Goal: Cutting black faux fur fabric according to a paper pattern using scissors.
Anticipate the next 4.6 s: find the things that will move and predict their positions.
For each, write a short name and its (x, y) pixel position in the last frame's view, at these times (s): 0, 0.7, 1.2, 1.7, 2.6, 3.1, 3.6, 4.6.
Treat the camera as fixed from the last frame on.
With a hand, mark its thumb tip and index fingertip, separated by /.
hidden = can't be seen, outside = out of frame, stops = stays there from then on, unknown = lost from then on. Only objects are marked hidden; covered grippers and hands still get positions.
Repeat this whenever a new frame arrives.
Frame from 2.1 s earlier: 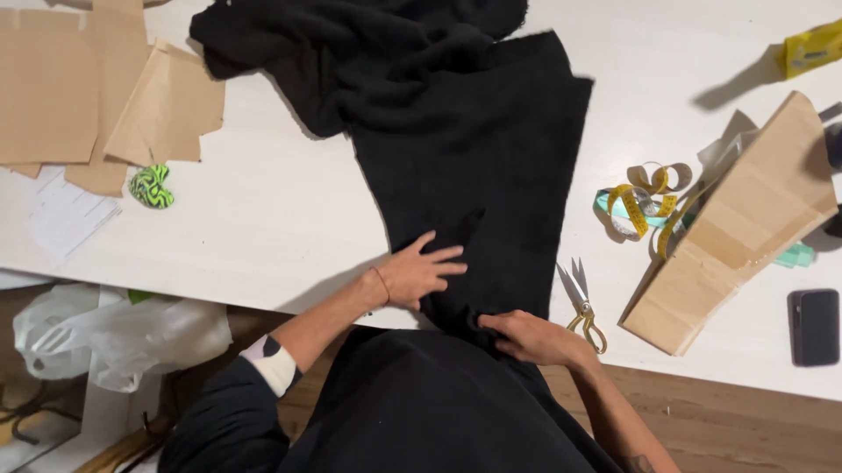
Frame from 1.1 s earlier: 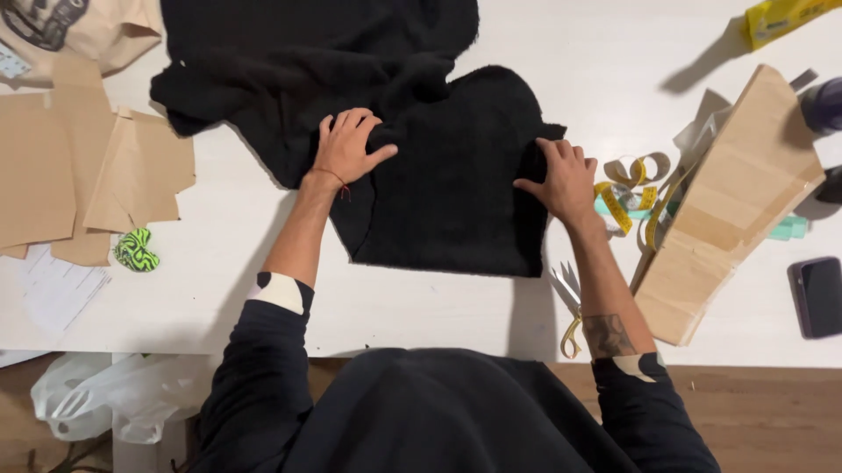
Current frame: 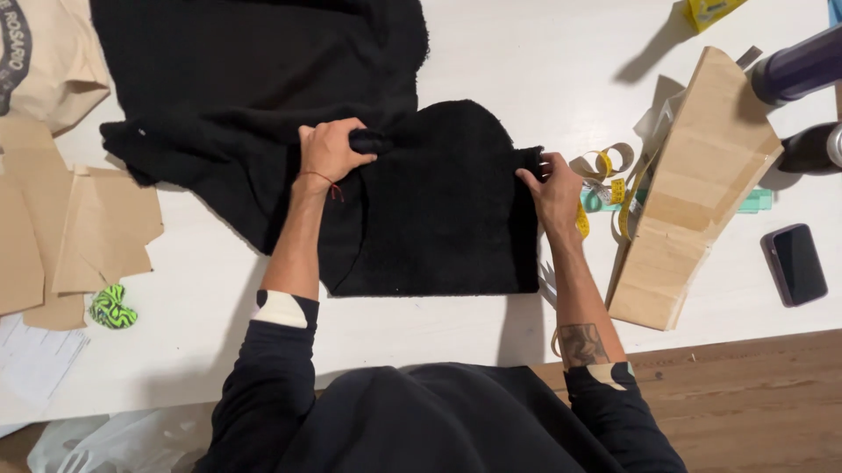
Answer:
black faux fur fabric: (329, 118) (337, 127) (347, 142) (365, 159) (345, 167) (326, 140) (324, 143) (342, 154)
left hand: (373, 159)/(363, 133) (415, 161)/(407, 161) (335, 70)/(300, 46) (301, 111)/(286, 91) (281, 210)/(271, 202) (326, 167)/(313, 158) (322, 107)/(316, 89) (328, 93)/(323, 86)
right hand: (518, 173)/(542, 158) (460, 207)/(484, 166) (431, 259)/(442, 198) (433, 182)/(438, 149) (368, 124)/(359, 91) (376, 258)/(381, 215) (374, 266)/(380, 222) (378, 274)/(384, 227)

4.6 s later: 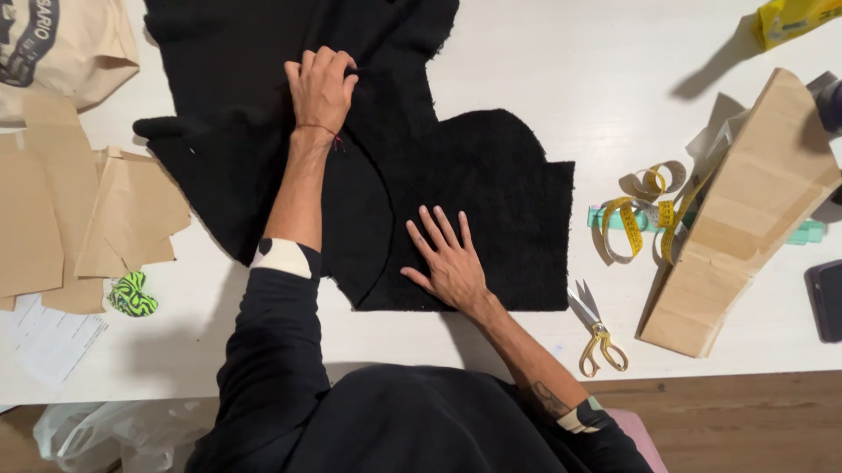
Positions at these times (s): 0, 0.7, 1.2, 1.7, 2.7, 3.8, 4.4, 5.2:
black faux fur fabric: (358, 138) (335, 156) stops
small brown and white paper pattern: (55, 339) (55, 339) (55, 339) (55, 339) (55, 339) (93, 378) (375, 339) (489, 267)
gold-handled scissors: (597, 330) (597, 330) (597, 330) (616, 334) (580, 340) stops
left hand: (357, 75)/(353, 68) (476, 179)/(467, 130) (461, 276)/(442, 237) (500, 330)/(490, 299) (182, 413)/(174, 412) (156, 389)/(120, 392) (305, 347)/(291, 304) (418, 260)/(428, 251)
right hand: (402, 274)/(411, 225) (467, 271)/(496, 217) (554, 291)/(579, 262) (583, 330)/(609, 308) (394, 368)/(398, 348) (263, 402)/(262, 382) (430, 349)/(423, 336) (542, 268)/(533, 254)

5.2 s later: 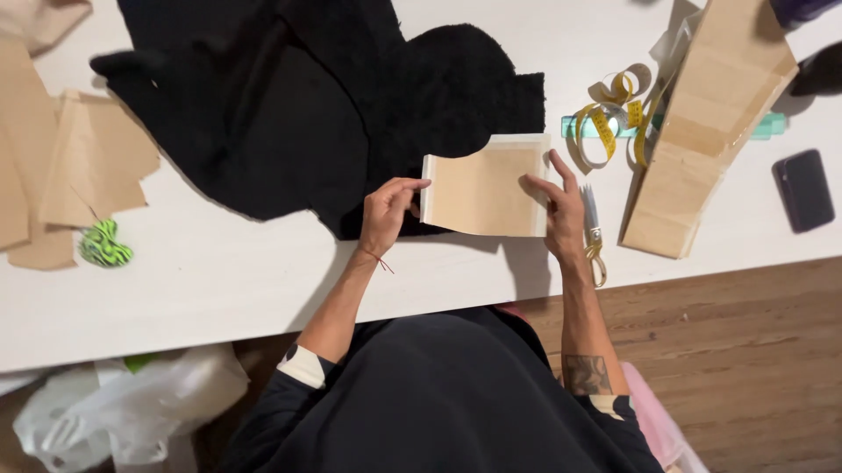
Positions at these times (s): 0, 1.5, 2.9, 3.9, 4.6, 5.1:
gold-handled scissors: (593, 238) (593, 238) (593, 238) (595, 216) (597, 235) (597, 235)
left hand: (415, 191)/(425, 182) (423, 188)/(416, 181) (428, 201)/(426, 187) (427, 193)/(423, 176) (418, 199)/(412, 185) (190, 243)/(170, 249)
right hand: (539, 195)/(529, 179) (530, 179)/(536, 155) (530, 190)/(540, 161) (580, 220)/(588, 210) (611, 178)/(621, 167) (549, 157)/(578, 113)

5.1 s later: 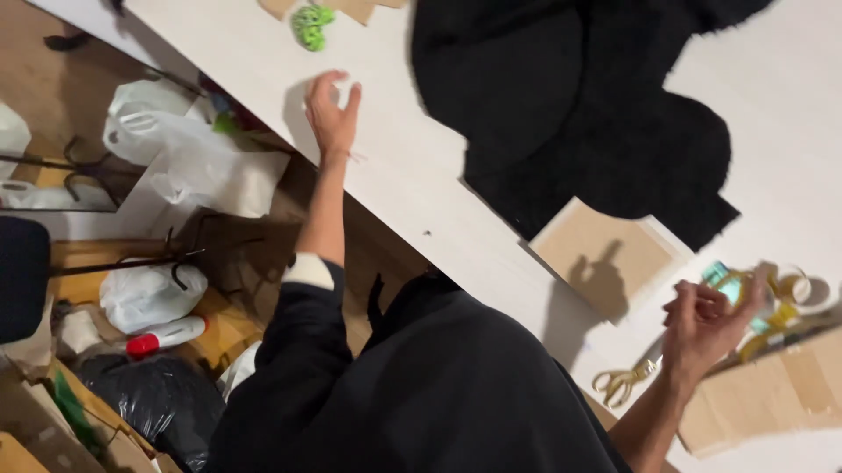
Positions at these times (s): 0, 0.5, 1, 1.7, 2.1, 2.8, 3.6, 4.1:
small brown and white paper pattern: (609, 259) (609, 259) (609, 259) (609, 259) (609, 259) (609, 259) (631, 278) (636, 273)
green zebra-print heart pincushion: (312, 26) (330, 57) (511, 243) (544, 259) (451, 200) (463, 207) stops
left hand: (361, 88)/(345, 78) (345, 67)/(320, 46) (508, 255)/(519, 225) (529, 268)/(541, 242) (440, 210)/(446, 181) (515, 274)/(512, 255) (545, 254)/(522, 258) (547, 250)/(528, 256)
right hand: (687, 283)/(750, 274) (498, 260)/(503, 241) (529, 248)/(536, 231) (563, 275)/(563, 268) (622, 278)/(622, 272) (616, 264)/(617, 262) (573, 252)/(575, 249) (572, 250)/(575, 248)

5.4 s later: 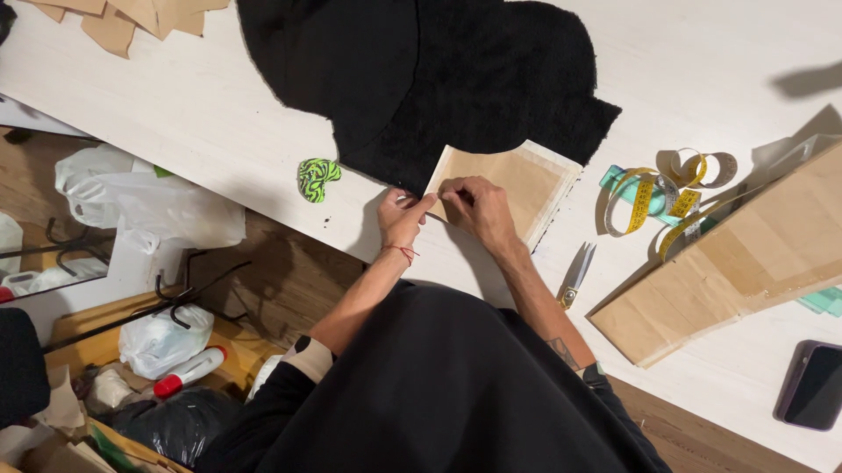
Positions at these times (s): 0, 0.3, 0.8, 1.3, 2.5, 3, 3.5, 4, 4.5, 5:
left hand: (434, 197)/(419, 197) (435, 196)/(421, 199) (436, 196)/(429, 202) (431, 199)/(422, 208) (432, 206)/(422, 212) (438, 210)/(432, 216) (435, 213)/(427, 221) (430, 209)/(422, 217) (422, 208)/(414, 213) (413, 204)/(413, 200)
right hand: (445, 195)/(451, 188) (445, 194)/(448, 189) (443, 195)/(449, 189) (441, 198)/(446, 195) (448, 210)/(444, 201) (457, 208)/(454, 201) (454, 207)/(456, 197) (449, 204)/(452, 194) (450, 208)/(454, 193) (792, 123)/outside

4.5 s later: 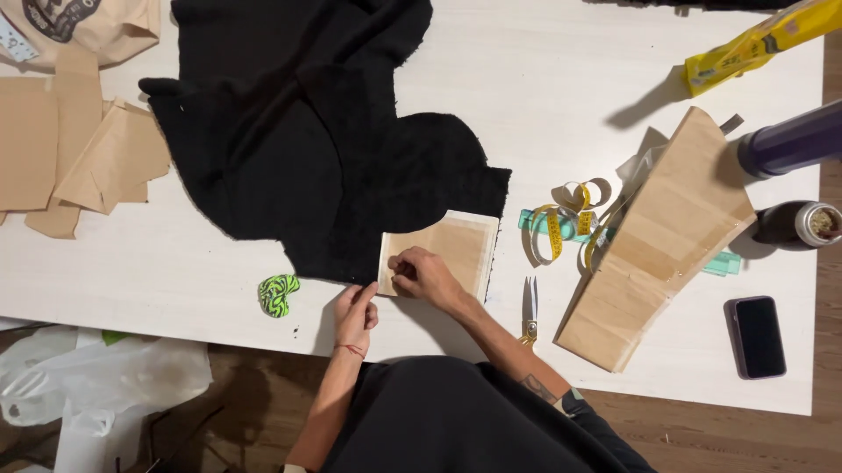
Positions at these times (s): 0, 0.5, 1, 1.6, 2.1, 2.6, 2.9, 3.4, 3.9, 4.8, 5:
small brown and white paper pattern: (439, 258) (449, 250) (457, 244) (457, 237) (461, 240) (460, 239) (463, 238) (460, 229) (462, 224) (470, 233) (472, 244)
left hand: (375, 286)/(370, 292) (365, 285)/(365, 281) (456, 263)/(443, 217) (465, 275)/(464, 225) (463, 273)/(458, 231) (467, 275)/(467, 225) (468, 275)/(468, 226) (472, 273)/(470, 222) (473, 271)/(472, 221) (467, 269)/(463, 216) (450, 240)/(445, 223)
right hand: (397, 278)/(396, 264) (605, 137)/(712, 92) (495, 256)/(528, 202) (480, 263)/(492, 234) (457, 238)/(472, 209) (508, 242)/(532, 215) (494, 238)/(506, 211) (463, 228)/(480, 194) (464, 228)/(482, 195) (494, 222)/(503, 206) (539, 243)/(545, 241)

